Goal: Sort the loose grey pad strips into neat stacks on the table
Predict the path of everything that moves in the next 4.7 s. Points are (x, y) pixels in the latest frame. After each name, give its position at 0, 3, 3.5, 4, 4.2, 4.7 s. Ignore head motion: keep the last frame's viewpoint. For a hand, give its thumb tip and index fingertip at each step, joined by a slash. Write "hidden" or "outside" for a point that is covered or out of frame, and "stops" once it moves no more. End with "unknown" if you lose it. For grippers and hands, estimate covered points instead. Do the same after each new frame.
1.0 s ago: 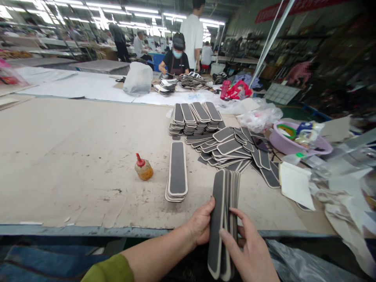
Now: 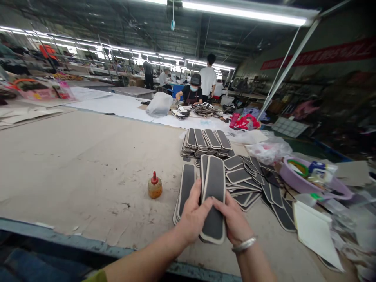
bunch of grey pad strips: (213, 197) (190, 190) stops
bunch of grey pad strips: hidden (239, 197) (263, 239) (245, 255) (231, 246) (237, 251)
right hand: (214, 198)/(213, 185) (242, 191)/(242, 192) (274, 249)/(268, 230) (243, 252)/(243, 236) (233, 256)/(236, 232) (243, 247)/(242, 234)

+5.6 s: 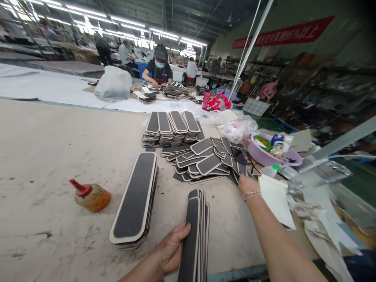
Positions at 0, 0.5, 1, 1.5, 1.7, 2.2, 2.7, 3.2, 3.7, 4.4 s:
bunch of grey pad strips: (194, 237) (193, 266) (201, 263) (195, 224) (199, 217) (231, 241) (212, 230) outside outside outside
left hand: (191, 226)/(197, 223) (181, 216)/(201, 223) (204, 260)/(202, 232) (197, 235)/(186, 216) (199, 228)/(190, 210) (218, 257)/(213, 220) (206, 246)/(208, 219) (187, 234)/(203, 245) (184, 242)/(207, 252) (184, 240)/(206, 256)
right hand: (242, 179)/(241, 179) (220, 259)/(209, 237) (208, 278)/(220, 245) (217, 253)/(213, 223) (212, 241)/(211, 229) (207, 250)/(206, 233) (204, 252)/(217, 227) outside/(195, 249) outside/(196, 259) outside/(201, 256)

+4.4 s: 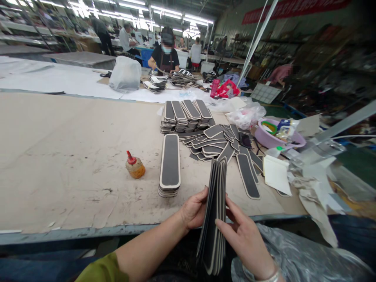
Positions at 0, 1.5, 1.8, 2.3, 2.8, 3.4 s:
bunch of grey pad strips: (214, 215) (212, 200) (211, 196) (211, 197) (209, 202) (208, 201)
few grey pad strips: (247, 175) (247, 175) (247, 172) (251, 176) (255, 181) (235, 192)
left hand: (209, 187)/(225, 194) (209, 186)/(214, 188) (208, 185)/(212, 188) (209, 185)/(211, 187) (206, 187)/(210, 191) (206, 184)/(207, 185)
right hand: (220, 218)/(221, 194) (231, 194)/(231, 182) (247, 173)/(258, 168) unknown

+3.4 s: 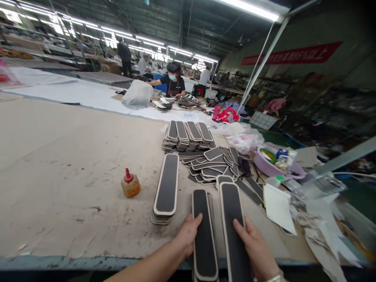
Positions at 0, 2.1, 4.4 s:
bunch of grey pad strips: (204, 235) (210, 181) (166, 167)
left hand: (203, 213)/(204, 215) (215, 170)/(204, 171) (166, 153)/(161, 160)
right hand: (236, 220)/(230, 210) (242, 238)/(236, 220) (208, 172)/(207, 169)

